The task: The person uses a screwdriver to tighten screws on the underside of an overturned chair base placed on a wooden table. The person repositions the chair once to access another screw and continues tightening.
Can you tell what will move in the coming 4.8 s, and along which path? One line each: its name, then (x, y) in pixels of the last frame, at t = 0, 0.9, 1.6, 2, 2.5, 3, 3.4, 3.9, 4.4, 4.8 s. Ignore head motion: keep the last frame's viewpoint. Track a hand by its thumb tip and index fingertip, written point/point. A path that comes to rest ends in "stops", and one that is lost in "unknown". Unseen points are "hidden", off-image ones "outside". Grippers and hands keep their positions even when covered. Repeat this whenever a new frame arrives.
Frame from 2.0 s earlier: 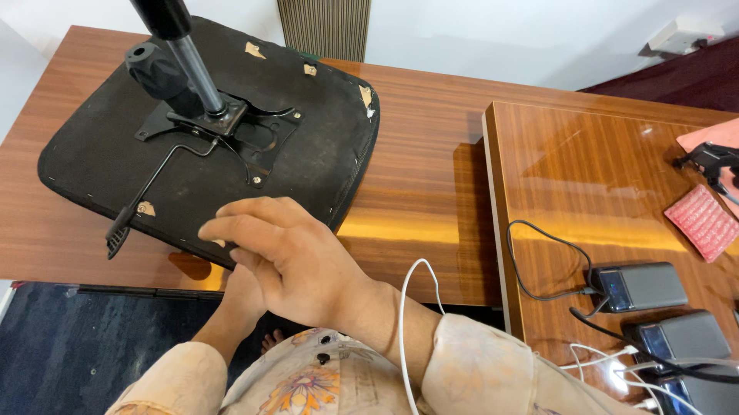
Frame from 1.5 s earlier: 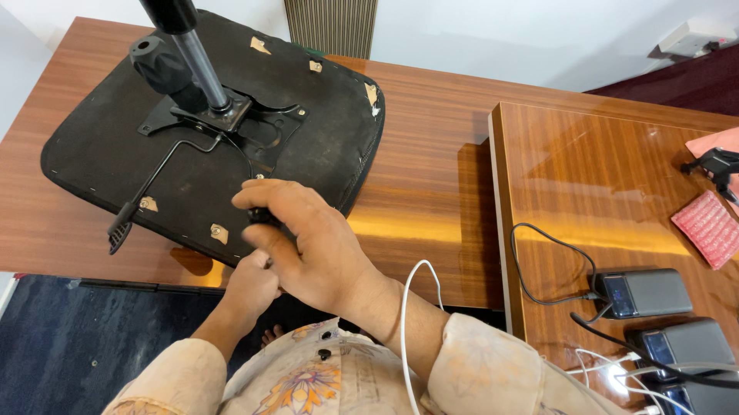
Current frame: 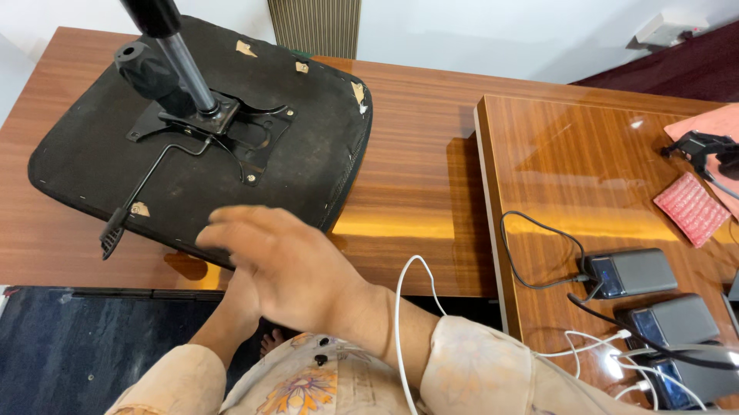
black office chair: (202, 126) (202, 126) (202, 126) (202, 126) (202, 113) (208, 113) (206, 127) (188, 139) (181, 141) (200, 139)
black-handled screwdriver: hidden (283, 229) (315, 227) (331, 229) (330, 240) (307, 289) (309, 311) (325, 297) (340, 284) (219, 288)
long silver screw: hidden hidden (294, 262) (280, 220) (294, 179) stops
left hand: (292, 243)/(308, 231) (295, 270)/(296, 259) (303, 272)/(300, 258) (279, 240)/(280, 208) (199, 241)/(178, 223) (179, 221)/(167, 219) (117, 209)/(121, 209) (144, 235)/(144, 235) (158, 245)/(153, 245) (197, 255)/(197, 256)
right hand: (234, 266)/(203, 238) (260, 236)/(267, 206) (312, 206)/(310, 199) (333, 199)/(334, 199) (327, 208)/(329, 204) (279, 256)/(314, 216) (284, 275)/(290, 227) (312, 262)/(307, 238) (313, 253)/(305, 228) (147, 249)/(82, 193)

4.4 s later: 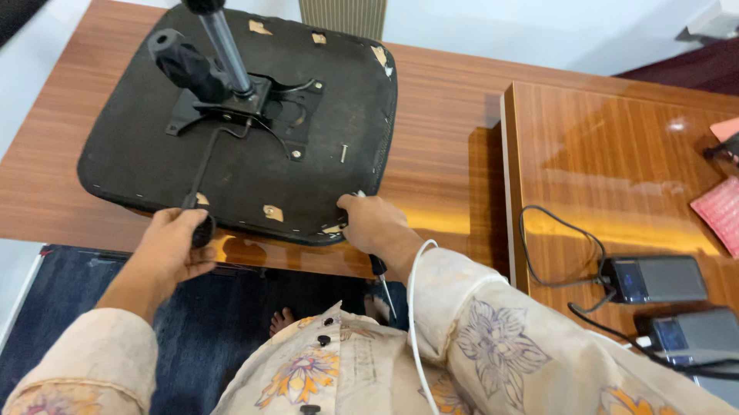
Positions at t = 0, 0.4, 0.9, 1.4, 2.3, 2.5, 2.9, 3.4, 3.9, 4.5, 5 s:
black office chair: (241, 106) (254, 107) (269, 112) (255, 119) stops
black-handled screwdriver: (374, 261) (274, 251) (272, 212) (289, 177) (279, 183) (300, 169) (324, 181) (328, 173) (320, 181) (299, 184) (284, 185)
left hand: (203, 212)/(196, 213) (239, 224)/(236, 226) (255, 237)/(251, 241) (252, 233)/(240, 236) (193, 194)/(197, 192) (235, 216)/(237, 213) (198, 198)/(205, 184) (289, 229)/(289, 209) (266, 241)/(289, 222) (316, 251)/(309, 219) (324, 219)/(329, 196)
right hand: (349, 229)/(341, 204) (211, 208)/(154, 151) (212, 134)/(215, 32) (254, 112)/(287, 6) (261, 147)/(273, 113) (290, 131)/(300, 106) (312, 154)/(320, 128) (308, 171)/(311, 145) (298, 176)/(298, 152) (283, 188)/(286, 150) (274, 198)/(280, 162)

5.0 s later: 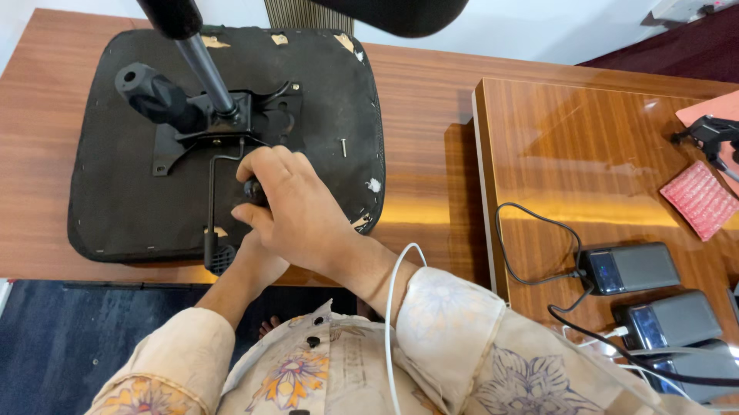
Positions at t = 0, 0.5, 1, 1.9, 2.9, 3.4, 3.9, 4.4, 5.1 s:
black-handled screwdriver: (256, 198) (257, 189) hidden hidden hidden (264, 180) (276, 188) (281, 192) (279, 215)
left hand: (303, 228)/(306, 206) (308, 228)/(317, 217) (307, 225)/(311, 211) (316, 229)/(319, 219) (319, 213)/(321, 193) (324, 227)/(334, 212) (289, 230)/(288, 217) (284, 222)/(278, 205) (302, 209)/(286, 187)
right hand: (244, 212)/(246, 175) (242, 206)/(265, 181) (252, 216)/(267, 192) (247, 214)/(276, 190) (253, 205)/(260, 176) (258, 195)/(253, 162) (259, 199)/(253, 169) (258, 193)/(255, 176) (264, 188)/(254, 172)

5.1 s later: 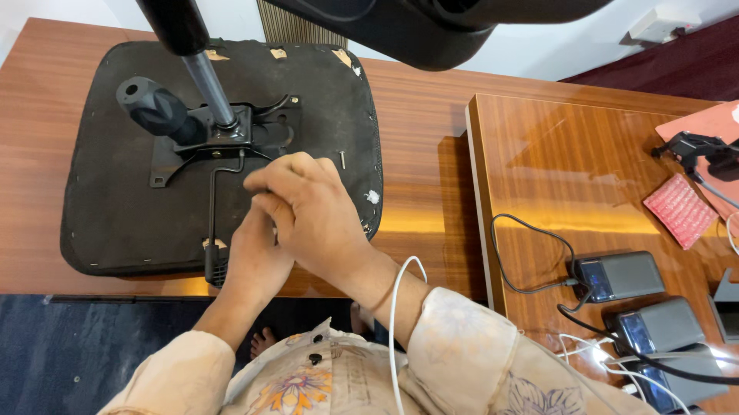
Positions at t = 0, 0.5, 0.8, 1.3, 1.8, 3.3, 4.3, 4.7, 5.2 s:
black-handled screwdriver: (275, 227) (275, 226) (285, 213) (279, 205) (270, 214) (270, 215) (274, 222) (279, 205) (270, 221)

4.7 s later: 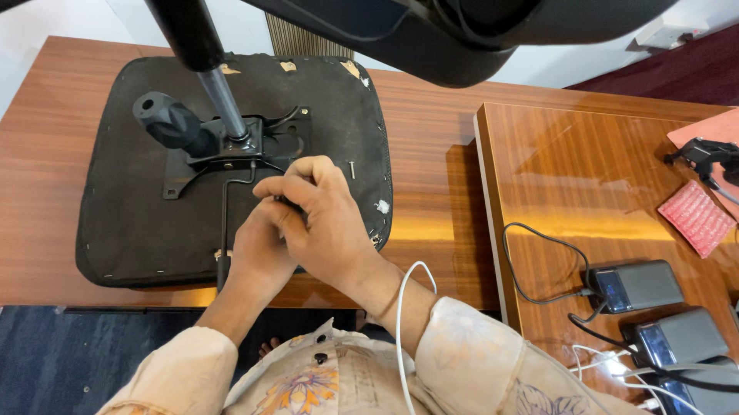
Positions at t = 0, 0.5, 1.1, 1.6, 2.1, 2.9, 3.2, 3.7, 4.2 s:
black-handled screwdriver: (285, 209) (277, 225) (280, 220) (280, 217) (279, 201) (290, 215) (293, 206) (267, 212) (284, 199)
left hand: (312, 229)/(296, 209) (300, 220)/(290, 200) (296, 224)/(290, 214) (300, 220)/(286, 202) (299, 219)/(288, 199) (299, 221)/(295, 201) (300, 223)/(290, 215) (291, 212)/(282, 205) (298, 215)/(289, 206)
right hand: (270, 212)/(260, 193) (270, 210)/(258, 195) (266, 208)/(259, 191) (274, 190)/(262, 175) (275, 186)/(265, 162) (274, 201)/(269, 190) (272, 202)/(270, 178) (268, 208)/(247, 180) (293, 187)/(278, 165)

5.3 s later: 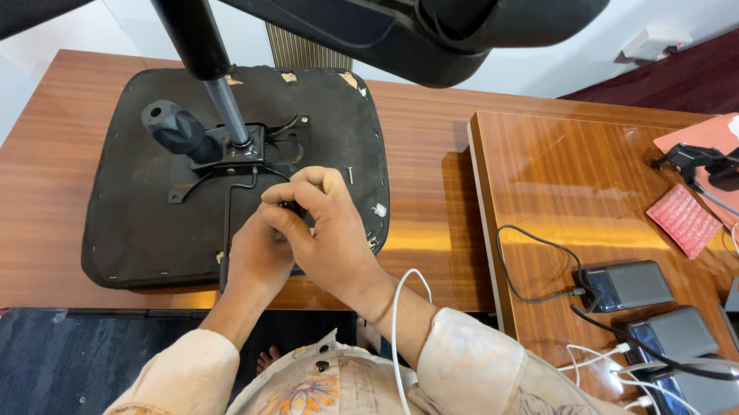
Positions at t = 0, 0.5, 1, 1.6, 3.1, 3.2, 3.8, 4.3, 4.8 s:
right hand: (272, 215)/(271, 195) (273, 208)/(270, 191) (277, 221)/(272, 203) (290, 216)/(294, 188) (271, 201)/(271, 182) (276, 196)/(273, 177) (297, 190)/(284, 171) (294, 194)/(288, 171) (291, 199)/(279, 179)

